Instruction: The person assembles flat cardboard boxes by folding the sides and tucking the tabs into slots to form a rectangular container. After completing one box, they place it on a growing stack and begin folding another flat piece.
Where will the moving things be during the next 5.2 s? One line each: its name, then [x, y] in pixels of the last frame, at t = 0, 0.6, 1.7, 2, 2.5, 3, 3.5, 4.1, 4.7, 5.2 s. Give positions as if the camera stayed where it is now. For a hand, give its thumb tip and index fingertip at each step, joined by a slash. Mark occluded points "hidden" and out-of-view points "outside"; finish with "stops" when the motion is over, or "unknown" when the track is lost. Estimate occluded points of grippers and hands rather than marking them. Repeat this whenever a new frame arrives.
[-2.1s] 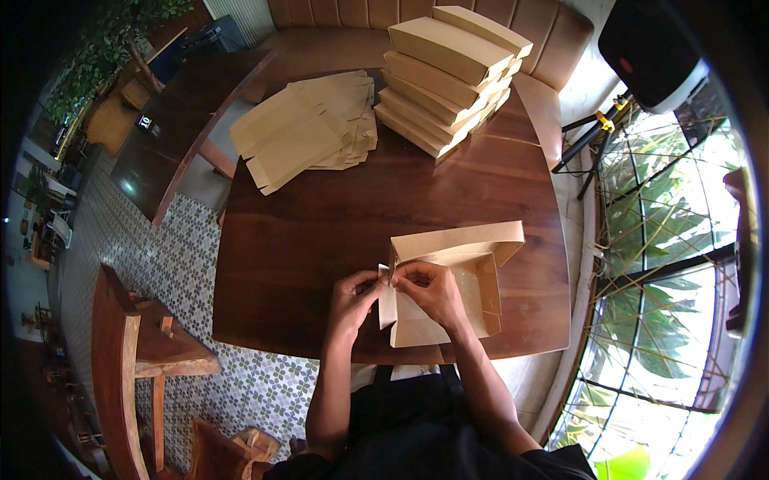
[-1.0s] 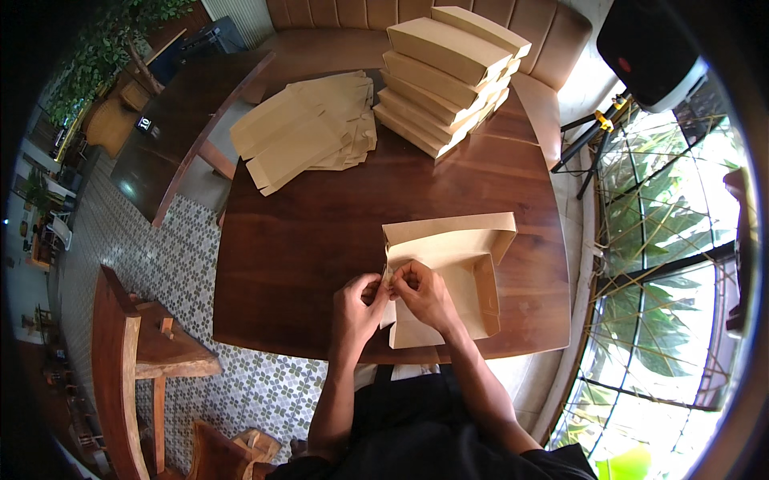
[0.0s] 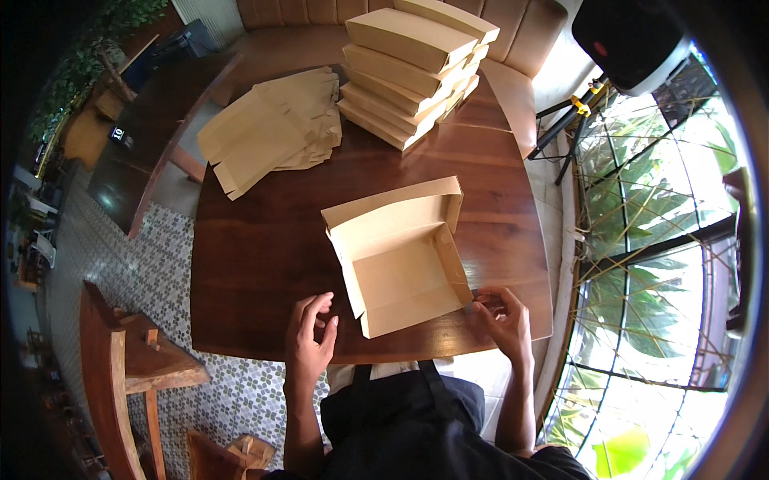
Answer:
kraft cardboard box with hinged lid: [399, 259] [385, 251] [390, 293] [397, 306] [398, 294] [413, 301] [413, 299] [417, 295] [418, 294] [413, 288]
left hand: [337, 316]/[327, 294] [311, 257]/[301, 239] [322, 276]/[308, 252] [360, 260]/[357, 251] [342, 274]/[341, 261] [346, 272]/[344, 266] [349, 265]/[351, 261] [352, 260]/[354, 258] stops
right hand: [477, 301]/[482, 291] [456, 204]/[467, 172] [446, 247]/[433, 222] [430, 247]/[411, 224] [374, 245]/[392, 244] [371, 268]/[373, 264] [372, 268]/[372, 265] [371, 266]/[370, 256] stops

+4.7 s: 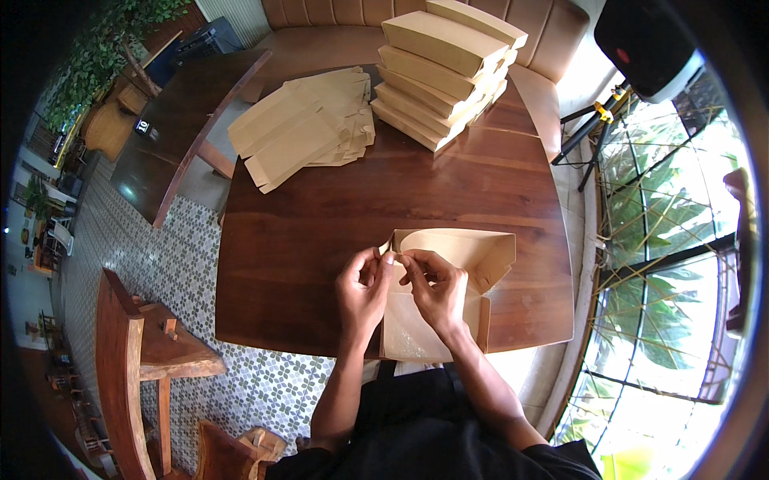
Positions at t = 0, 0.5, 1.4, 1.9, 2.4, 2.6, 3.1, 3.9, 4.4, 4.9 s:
kraft cardboard box with hinged lid: [447, 292] [442, 286] [441, 283] [444, 274] [447, 275] [448, 275] [442, 267] [410, 285] [398, 286] [387, 278]
left hand: [389, 256]/[386, 255] [388, 253]/[385, 254] [386, 253]/[380, 254] [386, 258]/[382, 254] [389, 272]/[390, 269] [389, 271]/[389, 269] [392, 265]/[384, 258] [349, 251]/[346, 248] [453, 259]/[441, 259] [431, 268]/[428, 259]
right hand: [403, 259]/[403, 255] [401, 257]/[403, 250] [398, 263]/[395, 251] [396, 268]/[394, 257] [398, 272]/[402, 261] [400, 272]/[401, 262] [399, 264]/[402, 257] [471, 265]/[482, 248] [459, 267]/[460, 253] [449, 259]/[448, 258]

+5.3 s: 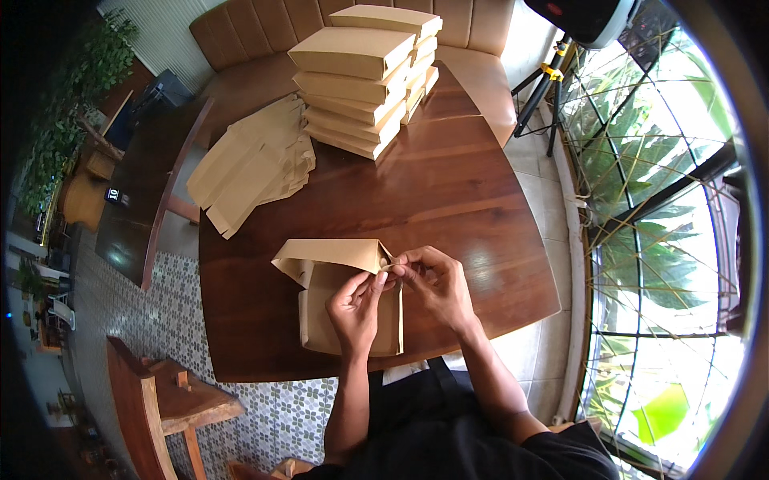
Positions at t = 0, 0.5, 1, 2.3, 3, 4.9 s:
kraft cardboard box with hinged lid: [341, 292] [340, 285] [344, 282] [342, 279] [389, 234] [388, 267]
left hand: [381, 277]/[380, 266] [375, 274]/[377, 266] [378, 279]/[376, 270] [386, 272]/[381, 264] [346, 286]/[301, 261] [333, 282]/[334, 263]
right hand: [397, 269]/[398, 262] [391, 272]/[398, 263] [390, 276]/[396, 267] [405, 274]/[399, 265] [422, 288]/[426, 272] [431, 245]/[425, 219]

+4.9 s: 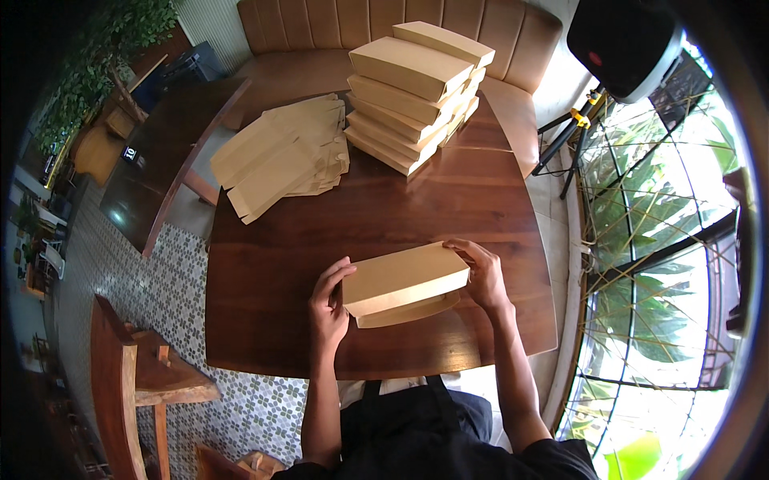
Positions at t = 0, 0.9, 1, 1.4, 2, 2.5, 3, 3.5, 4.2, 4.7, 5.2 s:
kraft cardboard box with hinged lid: [405, 282] [402, 281] [403, 281] [406, 288] [405, 282] [404, 269] [421, 292] [408, 315] [407, 323] [404, 327] [441, 311]
left hand: [348, 287]/[354, 268] [339, 280]/[350, 259] [341, 286]/[350, 261] [356, 304]/[347, 270] [361, 306]/[356, 303] [360, 296]/[355, 289] [433, 349]/[348, 309] [453, 361]/[421, 295] [443, 365]/[423, 291] [442, 358]/[423, 291] [399, 360]/[376, 318]
right hand: [449, 267]/[448, 241] [448, 260]/[446, 246] [448, 263]/[447, 248] [457, 273]/[452, 255] [450, 288]/[455, 291] [448, 277]/[448, 273] [431, 297]/[432, 266] [437, 344]/[431, 310] [441, 351]/[447, 319] [438, 346]/[440, 290] [491, 333]/[502, 272]

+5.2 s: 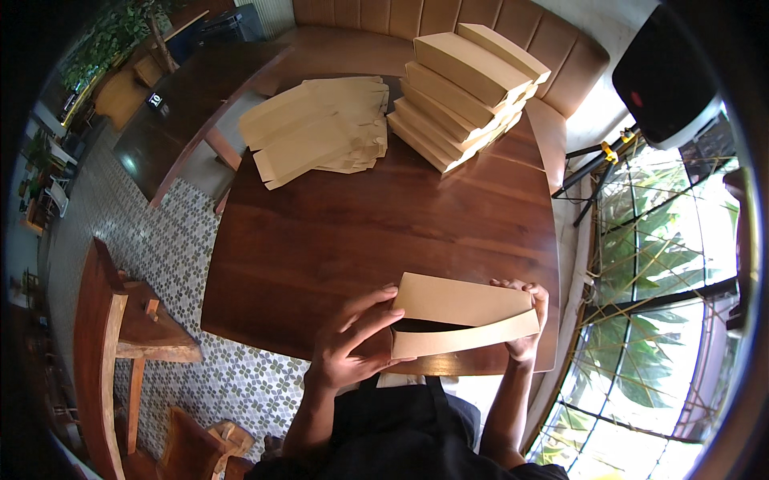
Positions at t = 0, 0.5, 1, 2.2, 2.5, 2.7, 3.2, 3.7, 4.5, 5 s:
kraft cardboard box with hinged lid: [463, 314] [468, 320] [469, 323] [437, 311] [424, 308] [419, 306] [491, 236] [486, 46] [475, 38] [475, 38]
left hand: [412, 356]/[401, 311] [407, 356]/[408, 333] [403, 358]/[407, 335] [397, 313]/[395, 282] [387, 286]/[387, 271] [389, 274]/[375, 249] [392, 244]/[400, 239] [409, 254]/[410, 253] [390, 235]/[394, 226] [403, 150]/[387, 150]
right hand: [504, 344]/[524, 286] [506, 340]/[526, 282] [507, 341]/[526, 282] [484, 325]/[484, 277] [479, 290]/[465, 274] [476, 280]/[458, 273] [533, 235]/[537, 214] [522, 50]/[545, 67] [538, 190]/[548, 181] [526, 219]/[530, 213]

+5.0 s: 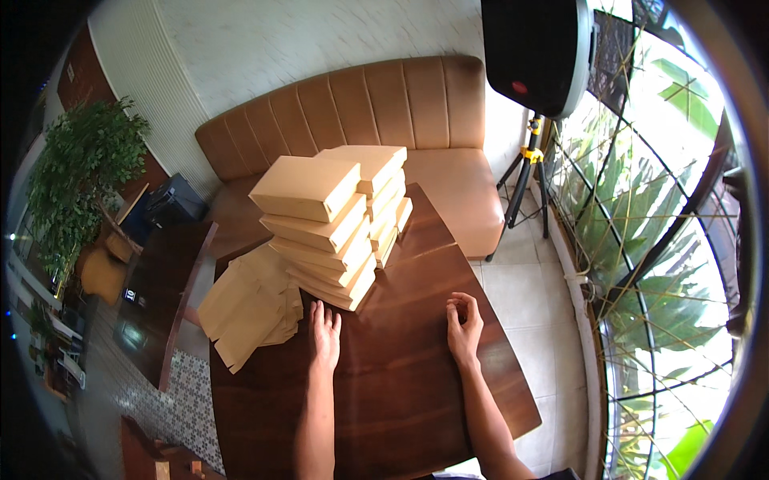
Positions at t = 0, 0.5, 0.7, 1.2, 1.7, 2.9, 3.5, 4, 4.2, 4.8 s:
kraft cardboard box with hinged lid: [306, 186] [305, 182] [305, 175] [307, 167] [308, 160] [310, 155] [315, 154] stops
stack of folded cardboard boxes: [322, 256] [321, 246] [320, 240] [320, 231] [321, 222] [321, 213] stops
stack of folded cardboard boxes: [374, 202] [374, 202] [374, 202] [372, 190] stops
stack of folded cardboard boxes: [399, 196] [399, 196] [399, 196] [399, 196] [399, 196] [399, 196] [417, 176] stops
left hand: [316, 305]/[312, 302] [320, 285]/[317, 278] [318, 278]/[314, 273] [311, 268]/[311, 260] [310, 258]/[305, 249] [358, 262]/[311, 246] [347, 261]/[330, 246] [338, 264]/[303, 244] [335, 280]/[304, 263] [358, 410]/[343, 387]
right hand: [452, 305]/[455, 296] [451, 306]/[451, 300] [450, 305]/[451, 300] [450, 307]/[450, 304] [446, 311]/[446, 307] [445, 214]/[445, 209] [432, 200]/[432, 200] [444, 213]/[445, 209] [439, 227]/[445, 217] [442, 360]/[441, 335]

